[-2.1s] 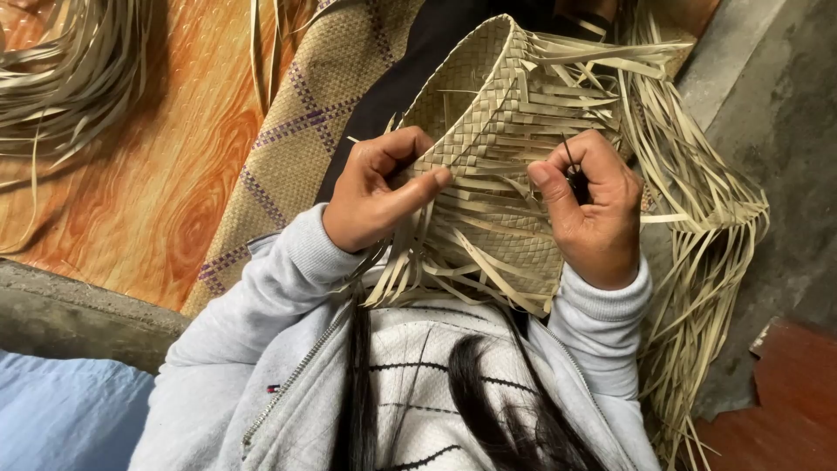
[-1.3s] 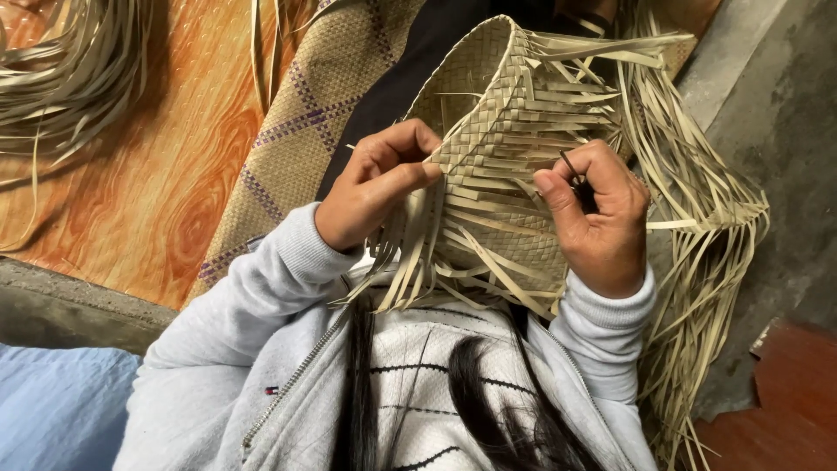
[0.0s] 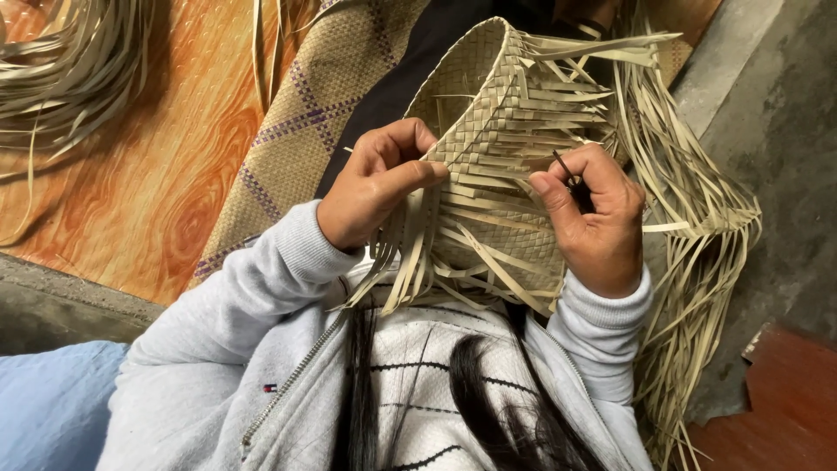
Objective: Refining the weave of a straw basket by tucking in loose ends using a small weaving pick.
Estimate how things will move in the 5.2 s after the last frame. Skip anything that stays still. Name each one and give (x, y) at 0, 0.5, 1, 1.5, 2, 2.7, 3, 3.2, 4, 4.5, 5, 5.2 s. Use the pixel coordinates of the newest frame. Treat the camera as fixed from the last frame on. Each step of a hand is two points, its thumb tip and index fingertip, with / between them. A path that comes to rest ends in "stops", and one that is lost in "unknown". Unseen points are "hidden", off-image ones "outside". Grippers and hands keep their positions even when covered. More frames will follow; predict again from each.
black-handled weaving pick: (578, 191) (577, 191) (582, 192) (616, 192) (605, 174) (557, 187) (548, 181) (541, 173) (532, 177) (516, 169) (514, 173) (508, 176)
left hand: (451, 169)/(448, 167) (453, 167)/(448, 165) (461, 173)/(469, 165) (466, 157)/(455, 174) (471, 164)/(461, 178) (434, 163)/(446, 173) (441, 164)/(459, 176) (439, 162)/(459, 175) (442, 164)/(462, 174) (463, 186)/(458, 145) (462, 192)/(487, 178) (454, 214)/(465, 211)
right hand: (533, 172)/(544, 191) (534, 175)/(545, 191) (539, 173)/(549, 190) (572, 167)/(576, 184) (580, 140)/(579, 159) (554, 173)/(505, 161) (537, 170)/(499, 158) (510, 176)/(490, 161) (501, 172)/(491, 162) (499, 164)/(505, 169) (500, 168)/(507, 173) (494, 172)/(503, 175)

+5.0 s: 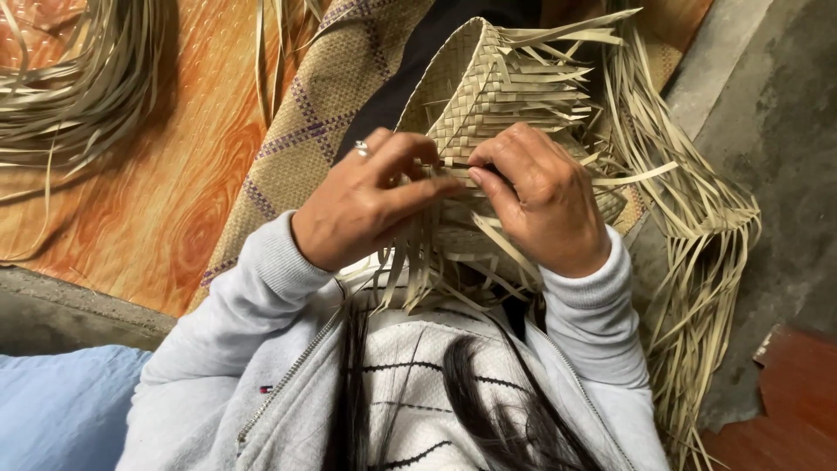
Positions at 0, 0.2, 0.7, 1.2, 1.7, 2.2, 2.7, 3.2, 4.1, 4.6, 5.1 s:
woven straw basket: (488, 165) (488, 168) (501, 176) (500, 178) (490, 179) (494, 175) (481, 168) (476, 167) (468, 122) outside outside
black-handled weaving pick: (490, 169) (484, 172) hidden hidden hidden (486, 171) (473, 171) (459, 173) (477, 56) outside outside
left hand: (438, 192)/(461, 177) (431, 215)/(442, 212) (457, 247)/(465, 232) (426, 192)/(457, 216) (380, 147)/(387, 128) (412, 188)/(388, 183) (399, 181)/(375, 177) (382, 187)/(365, 180) (293, 109)/(233, 117) outside unknown
right hand: (476, 164)/(482, 170) (470, 168)/(479, 172) (413, 200)/(425, 172) (433, 158)/(436, 167) (433, 170)/(433, 173) (466, 177)/(478, 161) (467, 170)/(472, 162) (451, 176)/(455, 164) (538, 146)/(557, 131) (654, 176)/(655, 138) (454, 318)/(414, 280)

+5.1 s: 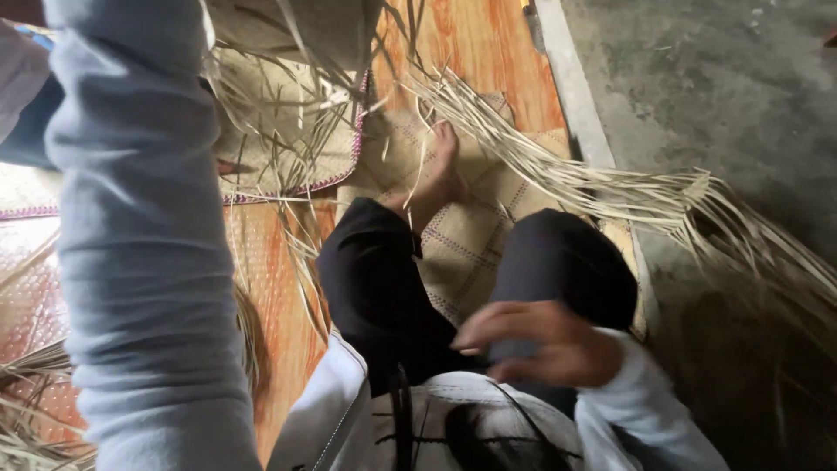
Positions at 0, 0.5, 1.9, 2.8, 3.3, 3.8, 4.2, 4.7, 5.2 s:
woven straw basket: (294, 26) (455, 133) (450, 219) (457, 229) (459, 218) (446, 209) (429, 196) stops
black-handled weaving pick: (466, 99) (432, 42) hidden hidden hidden (425, 210) (416, 211) (412, 221) (422, 220)
left hand: outside (313, 113)/(295, 133) (395, 238)/(383, 240) (403, 258)/(400, 253) (390, 232)/(392, 225) (376, 215)/(371, 213) (367, 219)/(362, 219) (365, 221)/(362, 221) (372, 227)/(367, 226)
right hand: (497, 379)/(466, 342) (442, 204)/(445, 204) (445, 237)/(448, 217) (408, 242)/(405, 242) (414, 224)/(411, 217) (444, 198)/(409, 186) (415, 217)/(419, 207) (396, 229)/(405, 212) (416, 221)/(417, 215)

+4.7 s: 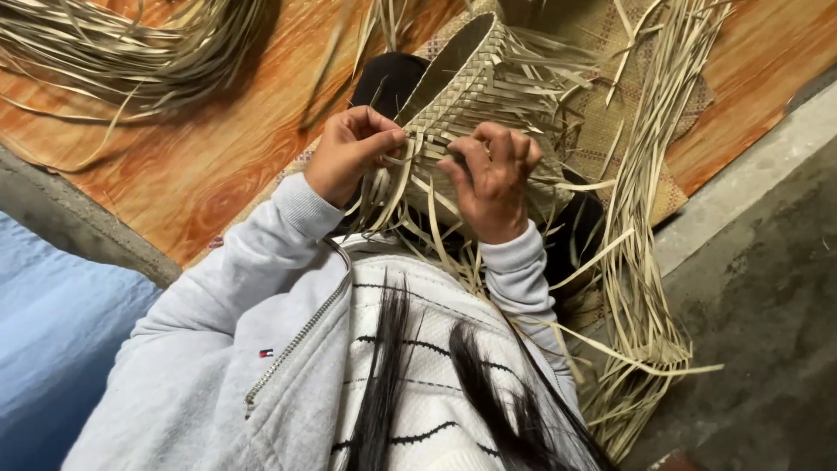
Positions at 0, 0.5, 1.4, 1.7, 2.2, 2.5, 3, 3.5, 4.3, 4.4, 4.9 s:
left hand: (407, 137)/(399, 134) (412, 146)/(404, 142) (408, 144)/(402, 140) (408, 143)/(404, 139) (408, 144)/(404, 138) (405, 143)/(401, 140) (412, 147)/(407, 140) (415, 145)/(402, 128) (414, 149)/(406, 141) (415, 149)/(407, 141) (428, 148)/(414, 126)
right hand: (438, 158)/(453, 142) (457, 156)/(460, 150) stops

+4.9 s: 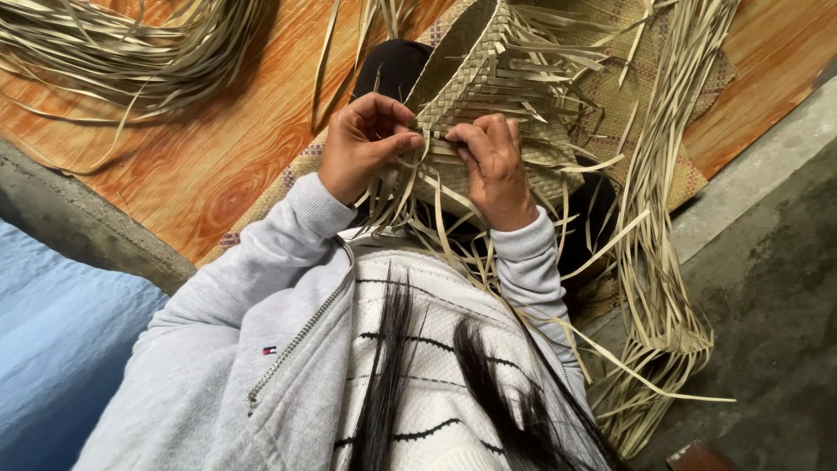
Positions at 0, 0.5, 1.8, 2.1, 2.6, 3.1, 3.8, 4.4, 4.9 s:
woven straw basket: (492, 111) (492, 110) (491, 130) (489, 129) (490, 132) (494, 134) (491, 135) stops
black-handled weaving pick: (462, 143) hidden (478, 182) (471, 176) (488, 181) stops
left hand: (428, 138)/(413, 115) (411, 109)/(425, 128) (438, 173)/(427, 160) (428, 164)/(425, 156) (429, 158)/(420, 155) (430, 154)/(422, 154) (428, 164)/(422, 163) (433, 158)/(425, 158) (428, 168)/(421, 168)
right hand: (457, 146)/(448, 136) (479, 147)/(450, 136) (447, 169)/(461, 169) (444, 158)/(453, 162) (462, 167)/(472, 170) (461, 164)/(470, 172) (458, 166)/(471, 177) (451, 166)/(461, 171) (459, 166)/(468, 173)

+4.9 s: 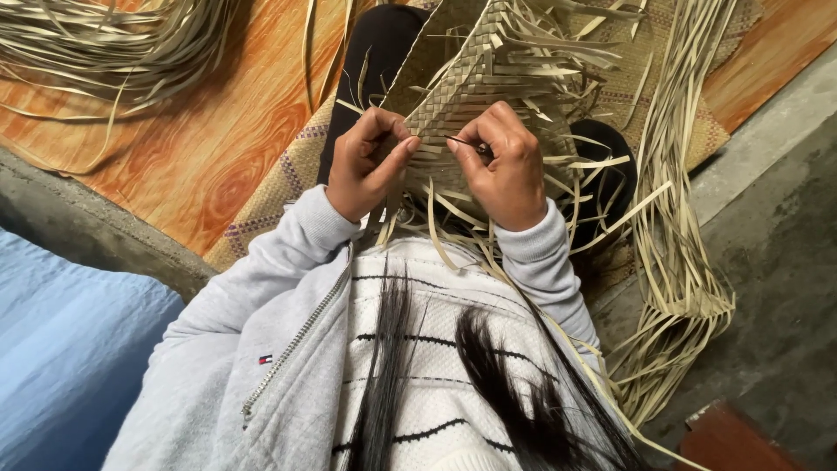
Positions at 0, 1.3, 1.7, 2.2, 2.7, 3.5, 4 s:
black-handled weaving pick: (481, 149) (489, 156) (492, 153) (497, 151) (497, 149) (511, 142) (525, 135)
left hand: (416, 145)/(409, 145) (429, 151)/(399, 110) (421, 146)/(391, 106) (390, 132)/(390, 106) (402, 133)/(387, 103) (408, 130)/(392, 99) (406, 114)/(399, 89)
right hand: (453, 138)/(463, 146) (451, 144)/(461, 147) (456, 141)/(468, 151) (461, 140)/(473, 151) (462, 138)/(476, 151) (476, 130)/(490, 148) (489, 120)/(500, 133)

